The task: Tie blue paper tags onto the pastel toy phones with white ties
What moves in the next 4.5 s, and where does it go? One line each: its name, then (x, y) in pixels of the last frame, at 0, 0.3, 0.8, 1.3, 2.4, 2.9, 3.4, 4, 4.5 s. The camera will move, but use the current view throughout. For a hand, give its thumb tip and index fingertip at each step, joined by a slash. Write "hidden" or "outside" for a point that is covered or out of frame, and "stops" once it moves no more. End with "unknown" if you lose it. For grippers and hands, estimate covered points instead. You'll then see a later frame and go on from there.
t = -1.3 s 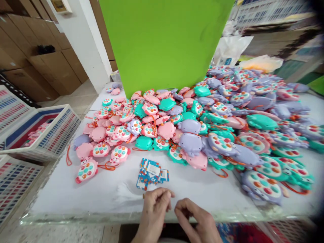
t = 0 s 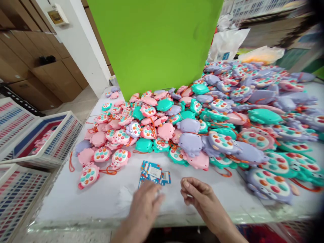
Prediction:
blue paper tag: hidden hidden (155, 170) (155, 172) (155, 178) (154, 178) (153, 177) (154, 192) (155, 200)
single white tie: (181, 186) (175, 181) (159, 170) (160, 167) (161, 172) (160, 175) (159, 176) (158, 185) (158, 192)
left hand: (164, 193)/(167, 194) (154, 172)/(158, 171) (151, 174)/(156, 170) (149, 170)/(147, 176) (150, 176)/(153, 177) (152, 177)/(154, 181) (153, 181)/(155, 179) (152, 188)/(159, 186) (155, 195)/(164, 195)
right hand: (183, 183)/(180, 186) (175, 181)/(174, 184) (160, 170)/(158, 173) (161, 168)/(160, 172) (162, 172)/(163, 177) (162, 178)/(160, 181) (160, 179)/(160, 186) (163, 185)/(161, 191) (163, 195)/(163, 203)

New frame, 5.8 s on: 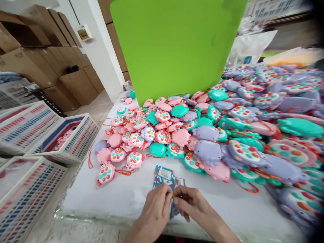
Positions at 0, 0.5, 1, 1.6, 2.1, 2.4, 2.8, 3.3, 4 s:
pink toy phone with orange strap: (134, 160) (134, 160) (134, 160) (139, 162) (137, 164) (136, 166) (139, 168) (137, 169) (136, 169)
blue paper tag: (174, 209) (182, 206) (178, 202) (156, 193) (154, 194) (144, 179) (147, 180) (146, 180) (147, 182)
single white tie: (173, 194) (175, 192) (171, 190) (140, 171) (137, 173) (137, 168) (143, 169) (137, 178) hidden
left hand: (169, 194)/(172, 202) (136, 174)/(138, 176) (134, 172)/(136, 174) (137, 172)/(140, 175) (137, 172)/(139, 177) (135, 169)/(136, 175) (136, 168)/(137, 173) (130, 174)/(132, 177) (129, 167)/(130, 173)
right hand: (171, 198)/(172, 203) (174, 193)/(177, 203) (171, 189)/(173, 198) (142, 172)/(139, 178) (139, 173)/(135, 178) (143, 169)/(138, 169) (158, 169)/(153, 170) (150, 185)/(151, 186) (152, 173)/(148, 178)

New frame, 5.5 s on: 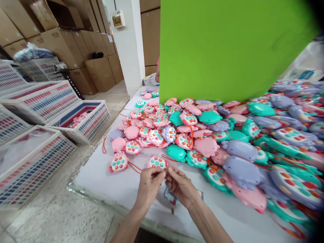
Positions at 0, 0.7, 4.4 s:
left hand: (166, 172)/(170, 173) (165, 174)/(168, 178) (125, 197)/(127, 191)
right hand: (168, 169)/(168, 170) (167, 174)/(165, 172) (192, 212)/(184, 202)

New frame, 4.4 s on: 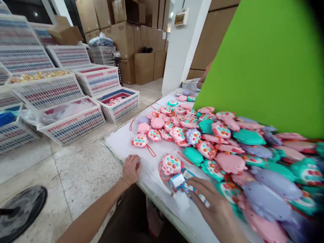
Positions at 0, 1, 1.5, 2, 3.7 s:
pink toy phone with orange strap: (171, 165) (171, 165) (173, 164) (175, 164) (222, 183)
blue paper tag: (178, 180) (188, 150) hidden hidden hidden
bundle of white ties: (175, 196) (150, 180) (162, 149) hidden hidden
left hand: (139, 164)/(142, 161) (168, 195)/(170, 190) (157, 156)/(160, 155) (140, 160)/(142, 163) (162, 159)/(164, 156)
right hand: (194, 194)/(189, 185) (193, 151)/(196, 153) (186, 170)/(184, 165) (186, 170)/(181, 161) (239, 169)/(236, 176)

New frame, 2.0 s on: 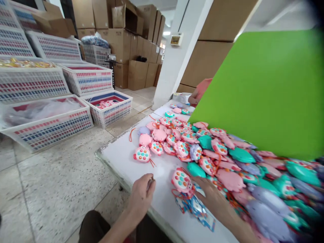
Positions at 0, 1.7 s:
pink toy phone with orange strap: (182, 181) (254, 212)
left hand: (154, 181)/(156, 183) (174, 177)/(174, 173)
right hand: (197, 188)/(190, 178) (267, 196)/(266, 205)

